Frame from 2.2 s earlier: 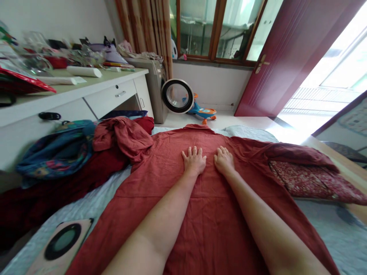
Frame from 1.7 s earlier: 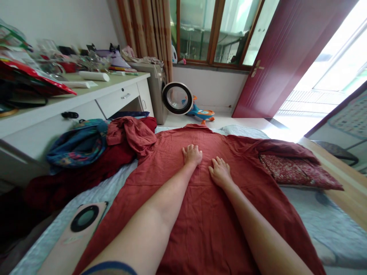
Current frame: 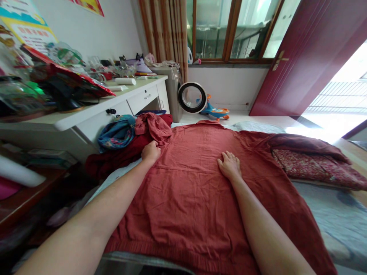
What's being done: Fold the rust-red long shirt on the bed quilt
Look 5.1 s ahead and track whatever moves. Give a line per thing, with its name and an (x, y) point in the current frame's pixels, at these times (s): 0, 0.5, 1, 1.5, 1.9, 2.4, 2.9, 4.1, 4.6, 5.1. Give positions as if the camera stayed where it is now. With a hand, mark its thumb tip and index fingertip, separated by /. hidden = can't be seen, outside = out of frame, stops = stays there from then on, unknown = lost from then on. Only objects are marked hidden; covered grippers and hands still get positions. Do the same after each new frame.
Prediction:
rust-red long shirt: (198, 180) (198, 179) (201, 179) (204, 181) (205, 183) (201, 182) (202, 183) hidden (201, 181) (202, 182)
left hand: (158, 149)/(158, 146) (163, 149)/(164, 150) (178, 157)/(176, 152) (200, 172)/(196, 160) (200, 172)/(196, 160) (225, 191)/(222, 175) (224, 190)/(221, 174) unknown
right hand: (219, 159)/(222, 154) (219, 159)/(222, 154) (219, 159)/(222, 154) (222, 159)/(222, 156) (225, 167)/(224, 162) (231, 182)/(236, 171) (268, 184)/(268, 179) unknown

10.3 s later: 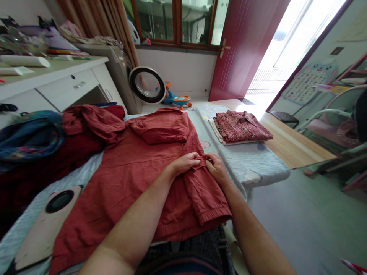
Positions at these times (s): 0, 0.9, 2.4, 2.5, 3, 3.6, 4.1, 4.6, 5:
left hand: (204, 163)/(200, 163) (195, 162)/(200, 159) (195, 149)/(195, 150) (195, 151)/(194, 147) (193, 156)/(196, 150) (189, 155)/(195, 149) (201, 160)/(201, 159) (199, 160)/(199, 157) (200, 159)/(197, 160)
right hand: (208, 163)/(202, 157) (204, 174)/(202, 173) (200, 161)/(199, 159) (200, 163)/(198, 162) (200, 169)/(200, 169) (202, 166)/(196, 161) (210, 168)/(207, 166) (201, 200)/(200, 184) (209, 178)/(208, 180)

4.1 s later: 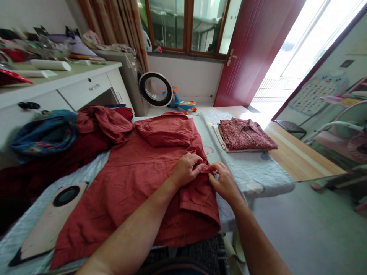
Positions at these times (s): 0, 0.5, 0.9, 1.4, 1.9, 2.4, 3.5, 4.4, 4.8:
left hand: (203, 166)/(203, 165) (201, 165)/(201, 162) (202, 165)/(199, 165) (210, 203)/(211, 182) (204, 191)/(212, 179) (198, 177)/(208, 167) (184, 149)/(186, 146) (193, 158)/(200, 155) (191, 156)/(194, 155)
right hand: (212, 174)/(209, 172) (201, 206)/(201, 190) (210, 184)/(209, 186) (212, 184)/(207, 186) (214, 191)/(210, 192) (221, 190)/(215, 178) (204, 157)/(202, 157) (206, 161)/(200, 158) (201, 159)/(200, 159)

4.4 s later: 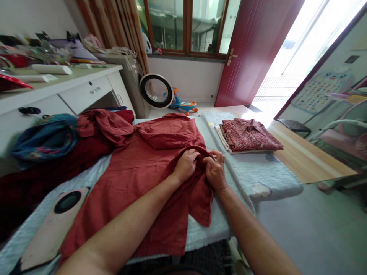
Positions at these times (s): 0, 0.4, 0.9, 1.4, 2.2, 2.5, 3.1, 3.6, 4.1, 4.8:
left hand: (196, 160)/(203, 157) (193, 158)/(197, 157) (194, 161)/(196, 158) (197, 162)/(200, 159) (196, 161)/(199, 149) (195, 163)/(201, 153) (196, 161)/(198, 162) (195, 159)/(194, 157) (196, 159)/(196, 157) (195, 160)/(193, 158)

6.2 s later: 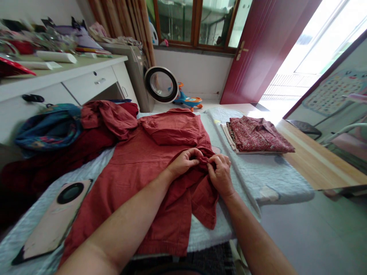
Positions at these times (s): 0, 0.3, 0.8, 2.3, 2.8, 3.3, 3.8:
left hand: (203, 163)/(203, 158) (203, 164)/(204, 163) (202, 165)/(204, 162) (205, 167)/(205, 164) (205, 165)/(205, 162) (206, 166)/(206, 166) (204, 156)/(204, 156)

